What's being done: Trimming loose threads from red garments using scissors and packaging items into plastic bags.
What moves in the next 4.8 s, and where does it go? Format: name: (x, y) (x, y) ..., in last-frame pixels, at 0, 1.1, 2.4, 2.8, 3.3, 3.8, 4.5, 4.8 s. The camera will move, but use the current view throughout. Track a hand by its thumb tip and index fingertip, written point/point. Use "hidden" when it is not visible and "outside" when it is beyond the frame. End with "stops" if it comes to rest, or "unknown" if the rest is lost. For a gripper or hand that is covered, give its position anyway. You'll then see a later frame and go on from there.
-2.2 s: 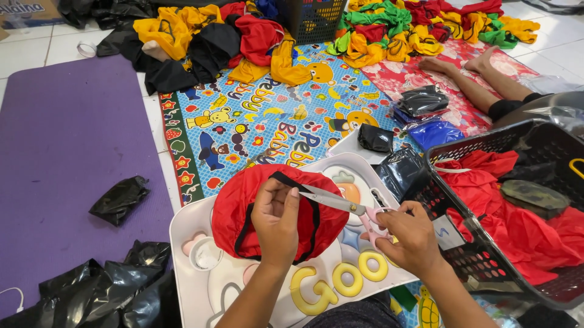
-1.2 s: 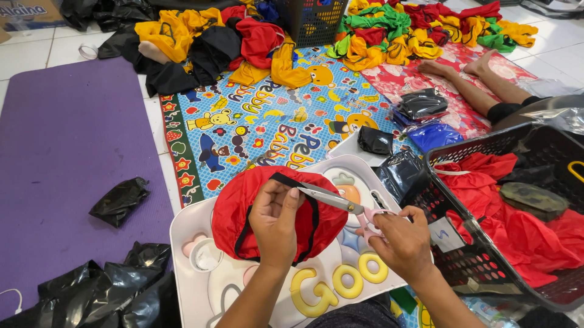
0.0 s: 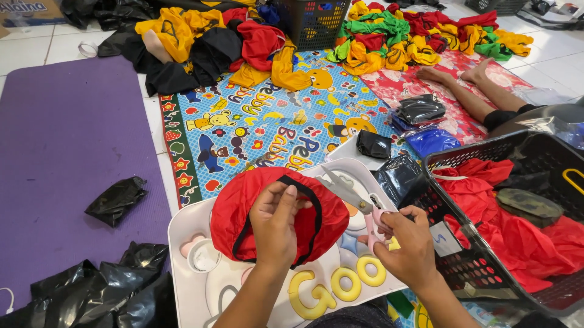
pink-handled scissors: (365, 207) (362, 208) (377, 195) (403, 189) (383, 181) (382, 176) (353, 190) (389, 189)
red garment with black trim: (278, 214) (278, 214) (288, 206) (293, 203) (300, 202) (301, 203) stops
left hand: (291, 190)/(292, 183) (299, 196)/(302, 193) (308, 198)/(308, 202) (300, 194)/(304, 204) (308, 200)/(315, 201) (306, 200)/(315, 200) (312, 208)/(325, 206) (302, 202)/(306, 205)
right hand: (372, 237)/(380, 220) (380, 234)/(383, 222) (351, 222)/(366, 213) (366, 217)/(383, 209) (353, 216)/(373, 193) (353, 211)/(370, 197) (352, 220)/(364, 205) (358, 216)/(379, 200)

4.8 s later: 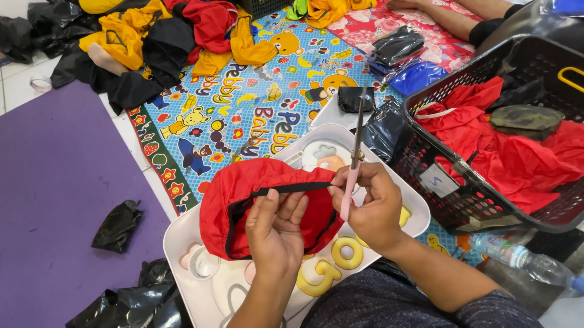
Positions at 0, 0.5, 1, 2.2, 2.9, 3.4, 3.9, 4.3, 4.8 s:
pink-handled scissors: (356, 159) (333, 169) (346, 188) (348, 178) (342, 186) (343, 161) (330, 169) (385, 147) (366, 149)
red garment with black trim: (269, 202) (265, 207) (258, 212) (250, 212) (249, 213) (250, 214) (258, 210) (276, 205) (275, 208)
left hand: (270, 196)/(275, 199) (286, 199)/(270, 180) (267, 195)/(251, 179) (264, 196)/(240, 179) (266, 199)/(246, 183) (275, 198)/(252, 179) (273, 184)/(259, 179) (244, 185)/(233, 188) (240, 192)/(249, 192)
right hand: (332, 194)/(348, 174) (324, 218)/(339, 193) (367, 207)/(369, 193) (373, 198)/(370, 188) (361, 198)/(362, 187) (348, 201)/(353, 186) (326, 196)/(341, 193) (358, 183)/(374, 173) (351, 183)/(364, 175)

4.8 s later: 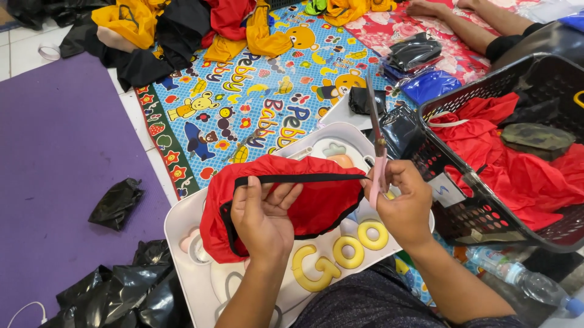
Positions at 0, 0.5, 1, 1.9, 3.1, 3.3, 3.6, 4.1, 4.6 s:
pink-handled scissors: (380, 148) (326, 163) (394, 143) (409, 139) (373, 136) (369, 137) (367, 134) (339, 138) (355, 150)
red garment with black trim: (282, 198) (263, 206) (293, 193) (287, 189) (301, 199) (308, 204) (313, 207) (313, 215) (306, 210)
left hand: (249, 179)/(258, 179) (285, 185)/(299, 188) (244, 173)/(255, 175) (239, 179)/(233, 175) (303, 194)/(315, 199) (284, 181)/(289, 168) (307, 196)/(304, 188) (301, 193)/(290, 181) (286, 179)/(276, 172)
right hand: (361, 181)/(375, 173) (333, 190)/(344, 182) (370, 166)/(385, 166) (379, 171)/(396, 165) (351, 178)/(360, 162) (347, 176)/(360, 164) (350, 173)/(361, 164) (329, 185)/(337, 171) (343, 202)/(364, 174)

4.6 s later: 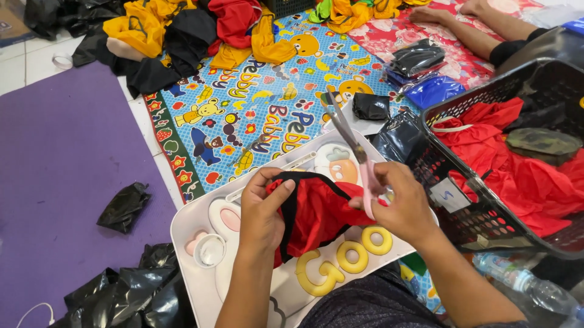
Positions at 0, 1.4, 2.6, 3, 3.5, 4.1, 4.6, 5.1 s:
pink-handled scissors: (360, 154) (359, 182) (360, 187) (361, 188) (357, 185) (341, 149) (368, 141) (378, 159)
left hand: (293, 182)/(283, 175) (286, 187)/(279, 175) (295, 195)/(289, 181) (290, 192)/(285, 177) (295, 192)/(287, 180) (303, 199)/(296, 191) (294, 184)/(301, 198) (290, 186)/(302, 186)
right hand: (349, 205)/(369, 177) (390, 211)/(385, 191) (390, 207)/(388, 192) (394, 213)/(388, 192) (385, 205)/(382, 194) (332, 199)/(342, 179) (343, 175)/(356, 168) (345, 187)/(361, 179)

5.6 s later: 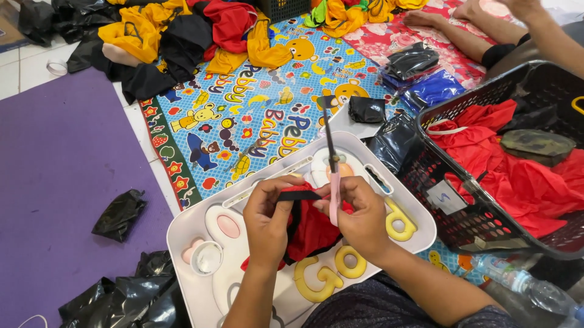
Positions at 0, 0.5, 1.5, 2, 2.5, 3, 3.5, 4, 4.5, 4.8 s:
pink-handled scissors: (334, 164) (353, 192) (347, 204) (349, 203) (350, 203) (354, 200) (358, 197) (356, 198) (363, 192) (362, 197)
left hand: (292, 195)/(291, 188) (273, 191)/(267, 186) (271, 198)/(264, 189) (270, 197)/(264, 187) (271, 196)/(265, 188) (273, 195)/(267, 190) (272, 195)/(260, 190) (272, 194)/(266, 192) stops
right hand: (322, 206)/(329, 191) (372, 227)/(371, 202) (375, 228)/(371, 209) (379, 228)/(376, 209) (379, 224)/(374, 208) (382, 225)/(375, 205) (381, 226)/(380, 206) (386, 222)/(383, 205) (392, 217)/(392, 198) (394, 221)/(392, 202)

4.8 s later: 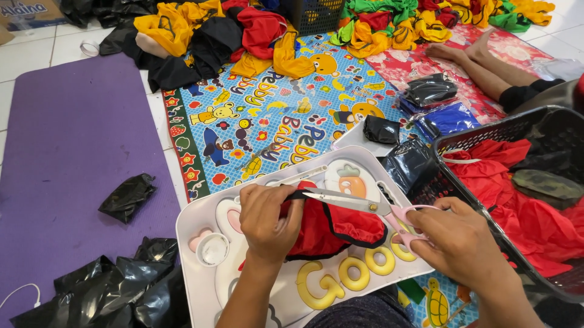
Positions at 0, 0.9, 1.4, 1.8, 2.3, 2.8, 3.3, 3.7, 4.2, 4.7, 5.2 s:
pink-handled scissors: (380, 209) (379, 207) (396, 197) (379, 209) (369, 212) (379, 199) (341, 174) (347, 155) (344, 158) (351, 208) (356, 223)
left hand: (297, 192)/(295, 189) (297, 193)/(296, 191) (294, 193)/(290, 188) (289, 190)/(284, 187) (292, 194)/(289, 189) (292, 195)/(289, 192) (304, 204)/(297, 215) (309, 203)/(300, 202) (317, 199)/(300, 198) (303, 192)/(289, 190) (301, 200)/(290, 190)
right hand: (409, 236)/(409, 217) (410, 236)/(411, 217) (424, 238)/(421, 211) (412, 244)/(403, 217) (398, 244)/(392, 218) (394, 233)/(395, 218) (326, 218)/(342, 202) (335, 201)/(345, 189) (334, 205)/(343, 193) (359, 255)/(363, 234) (372, 268)/(370, 242)

